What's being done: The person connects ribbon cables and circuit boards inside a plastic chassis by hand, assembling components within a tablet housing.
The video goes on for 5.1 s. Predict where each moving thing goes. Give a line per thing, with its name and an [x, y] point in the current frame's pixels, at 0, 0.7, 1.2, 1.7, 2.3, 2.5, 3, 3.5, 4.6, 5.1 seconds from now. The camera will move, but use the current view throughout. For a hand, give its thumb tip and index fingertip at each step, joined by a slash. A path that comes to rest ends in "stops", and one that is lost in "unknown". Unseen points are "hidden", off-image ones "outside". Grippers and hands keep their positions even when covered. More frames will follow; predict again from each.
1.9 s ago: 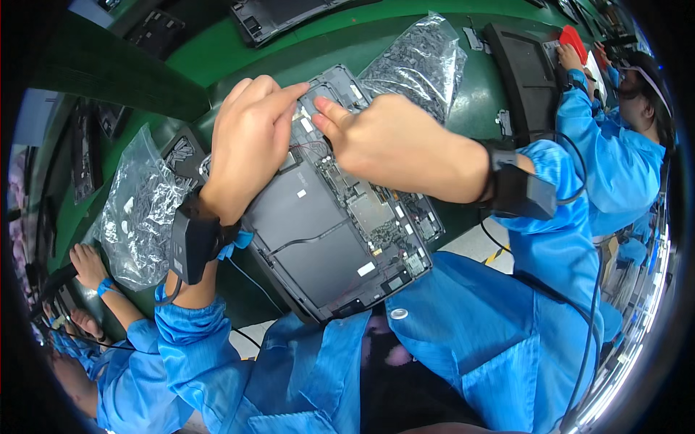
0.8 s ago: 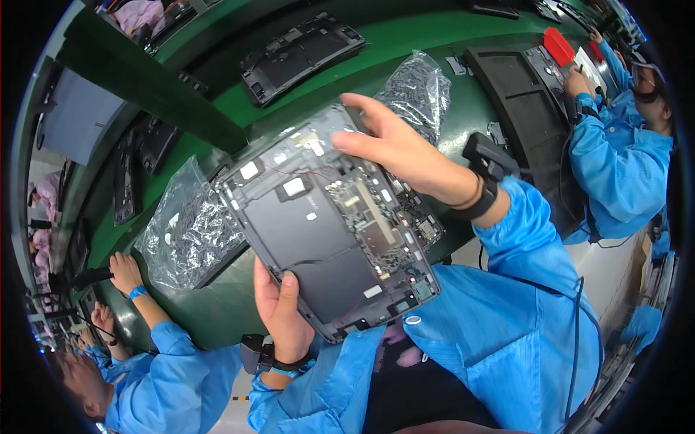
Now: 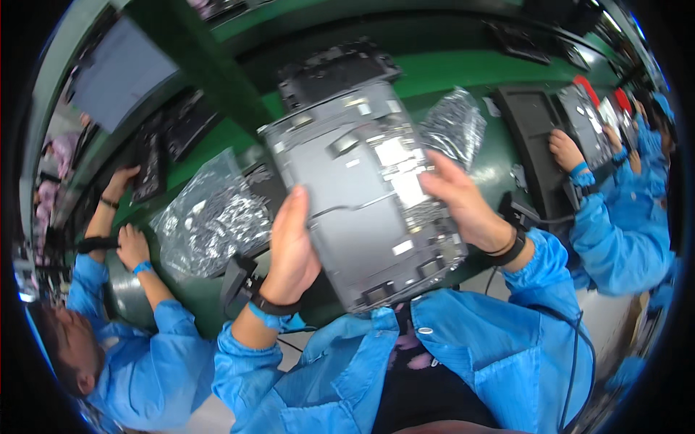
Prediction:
open gray tablet chassis: [364, 197] [436, 54] [445, 71] [376, 79] stops
open gray tablet chassis: [337, 71] [337, 71] [337, 71] [309, 84] [429, 84] [459, 179] [376, 244] [375, 233] [369, 252] [369, 252]
open gray tablet chassis: [192, 123] [176, 155] [192, 121] [155, 187] [376, 236] [382, 239] hidden hidden hidden hidden
small gray cover plate: hidden hidden hidden hidden hidden hidden [358, 143] [358, 143] [359, 185] [377, 212]
left hand: [301, 188]/[321, 178] [213, 132]/[202, 131] [204, 122]/[193, 125] [139, 221]/[142, 213] [323, 239]/[322, 219] [330, 234]/[329, 211] [320, 241]/[319, 214] [286, 232]/[312, 216] [364, 187]/[356, 161] [366, 194]/[369, 184]
right hand: [424, 170]/[414, 149] [475, 43]/[471, 47] [402, 47]/[410, 43] [342, 75]/[355, 73] [482, 79]/[469, 71] [507, 204]/[495, 180] [465, 315]/[449, 294] [424, 224]/[414, 186] [421, 160]/[418, 155] [423, 164]/[424, 158]

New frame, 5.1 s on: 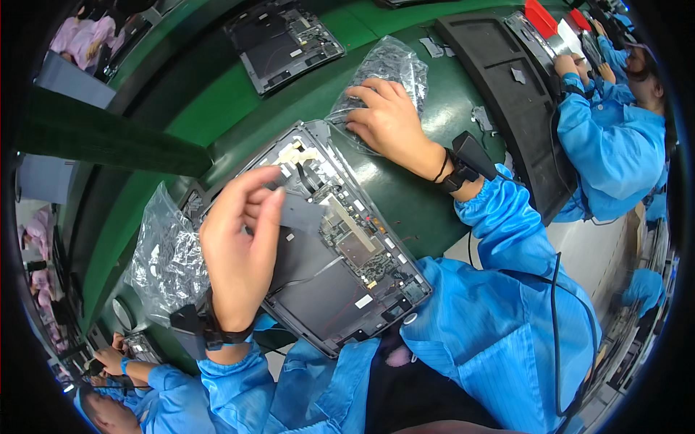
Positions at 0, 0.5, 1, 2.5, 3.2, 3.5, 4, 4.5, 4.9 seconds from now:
tiny dark plastic strip: hidden hidden hidden [228, 208] [244, 193] [228, 159] [266, 140] [278, 143] [276, 145]
left hand: [281, 200]/[280, 187] [176, 240]/[175, 234] [212, 233]/[207, 228] [218, 211]/[223, 202] [230, 196]/[236, 181] [228, 158]/[216, 115] [253, 150]/[237, 112] [270, 157]/[266, 148] [268, 158]/[265, 151]
right hand: [355, 127]/[354, 120] [354, 108]/[356, 105] [320, 90]/[316, 85] [312, 130]/[305, 122] [252, 192]/[251, 186] [244, 164]/[239, 150] [294, 136]/[293, 126] [301, 144]/[298, 136] [302, 140]/[294, 133]

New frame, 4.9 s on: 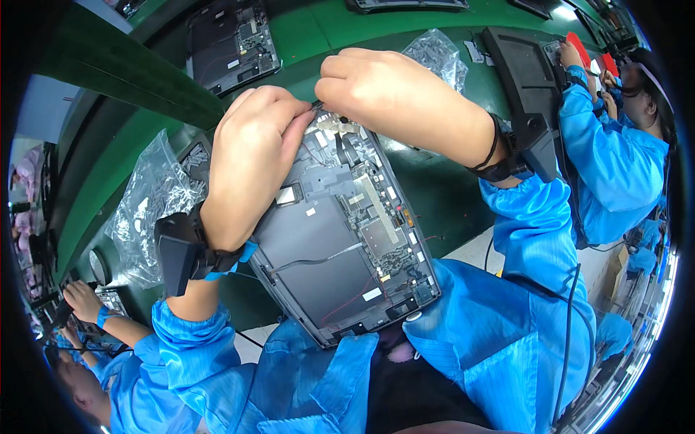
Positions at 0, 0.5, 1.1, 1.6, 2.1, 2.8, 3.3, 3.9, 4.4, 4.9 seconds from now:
open gray tablet chassis: [337, 228] [337, 228] [337, 228] [337, 228] [337, 228] [337, 228] [337, 228] [318, 206] outside outside
small gray cover plate: [324, 180] [324, 180] [331, 186] [345, 163] [335, 115] [337, 114] [339, 111] [339, 111] hidden hidden
left hand: [304, 117]/[302, 109] [310, 118]/[304, 115] [320, 206]/[315, 166] [330, 129]/[333, 121] [303, 114]/[304, 102] [304, 115]/[319, 96] [246, 193]/[210, 146] [254, 264]/[240, 219] [302, 216]/[279, 167] [294, 221]/[267, 182]
right hand: [345, 107]/[340, 97] [342, 107]/[339, 96] [396, 101]/[394, 92] [385, 175]/[375, 166] [372, 144]/[367, 133] [373, 154]/[361, 130] [399, 121]/[383, 87] [407, 225]/[390, 137] outside outside

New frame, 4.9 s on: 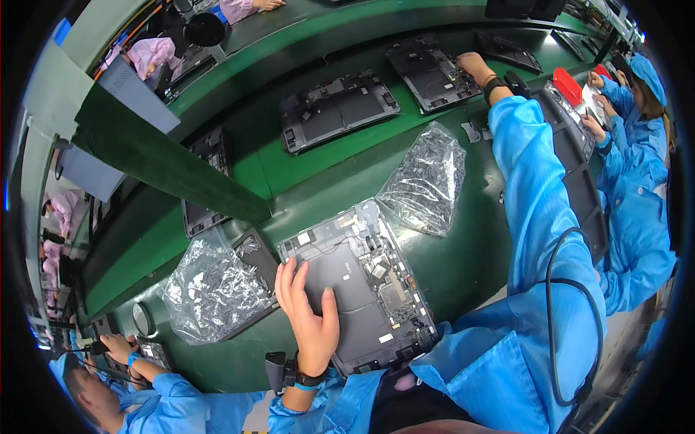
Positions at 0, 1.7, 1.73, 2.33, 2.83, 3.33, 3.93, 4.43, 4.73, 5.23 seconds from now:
open gray tablet chassis: [432, 74] [384, 98] stops
open gray tablet chassis: [339, 112] [343, 307] [344, 307] [355, 302] stops
tiny dark plastic strip: hidden hidden hidden hidden hidden hidden hidden [232, 279] [293, 261] [334, 214]
left hand: [316, 301]/[294, 275] [278, 323]/[275, 303] [284, 324]/[278, 303] [328, 263]/[325, 236] [348, 271]/[353, 238] [238, 289]/[236, 282] [242, 275]/[240, 271] [226, 283]/[230, 281] [277, 264]/[282, 256] [299, 218]/[296, 214]
right hand: [431, 75]/[426, 71] [408, 182]/[402, 177] [405, 188]/[400, 181] [380, 209]/[380, 205] [366, 198]/[363, 193] [358, 211]/[356, 199] [365, 207]/[358, 195] [366, 218]/[359, 208] [310, 264]/[305, 255] [349, 212]/[355, 207]

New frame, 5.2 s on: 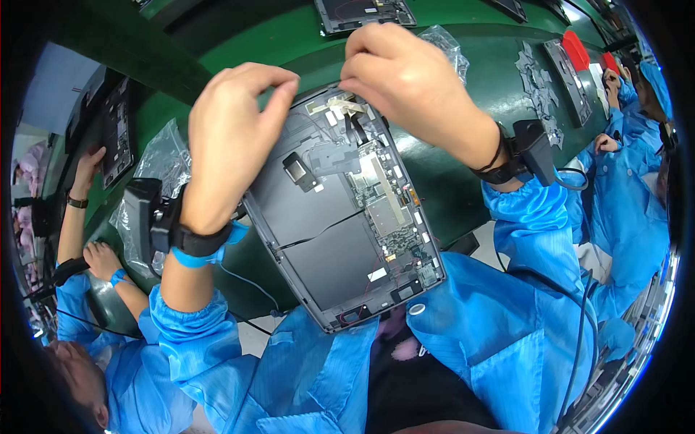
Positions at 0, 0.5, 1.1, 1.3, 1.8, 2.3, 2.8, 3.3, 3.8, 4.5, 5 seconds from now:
open gray tablet chassis: [345, 212] [345, 212] [345, 212] [345, 212] [345, 212] [345, 212] [345, 212] [345, 212] [334, 202] [332, 164] outside
small gray cover plate: [333, 158] [333, 158] [333, 158] [333, 158] [339, 151] [344, 103] [343, 102] [344, 102] [344, 102] [344, 102] hidden
left hand: [286, 85]/[284, 82] [316, 98]/[305, 99] [320, 102]/[304, 109] [318, 108]/[314, 96] [330, 150]/[320, 138] [302, 104]/[301, 89] [314, 101]/[303, 100] [315, 97]/[309, 95] [266, 240]/[242, 206] [254, 200]/[231, 156] [236, 196]/[224, 161]
right hand: [354, 86]/[364, 80] [350, 85]/[352, 80] [349, 94]/[350, 85] [351, 88]/[355, 80] [392, 143]/[378, 132] [374, 129]/[363, 110] [367, 140]/[359, 122] [381, 142]/[359, 121] [404, 197]/[400, 142] [413, 190]/[395, 118] outside

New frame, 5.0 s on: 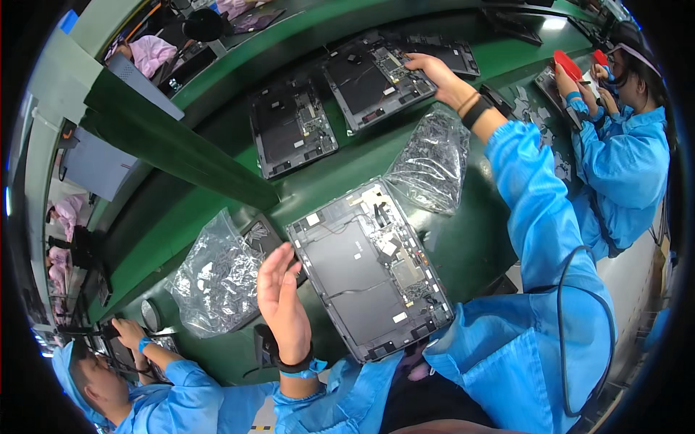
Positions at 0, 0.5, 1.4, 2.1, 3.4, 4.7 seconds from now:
open gray tablet chassis: [378, 81] [320, 103] [337, 117] stops
open gray tablet chassis: [447, 56] [447, 56] [415, 57] [345, 227] [355, 287] [355, 287]
left hand: [290, 274]/[278, 248] [291, 279]/[283, 259] [300, 196]/[303, 166] [280, 249]/[275, 224] [345, 219]/[337, 185] [234, 260]/[233, 257]
right hand: [406, 65]/[398, 58] [335, 90]/[336, 88] [445, 45]/[437, 46] [443, 216]/[435, 211] [422, 194]/[419, 188] [357, 193]/[353, 182]

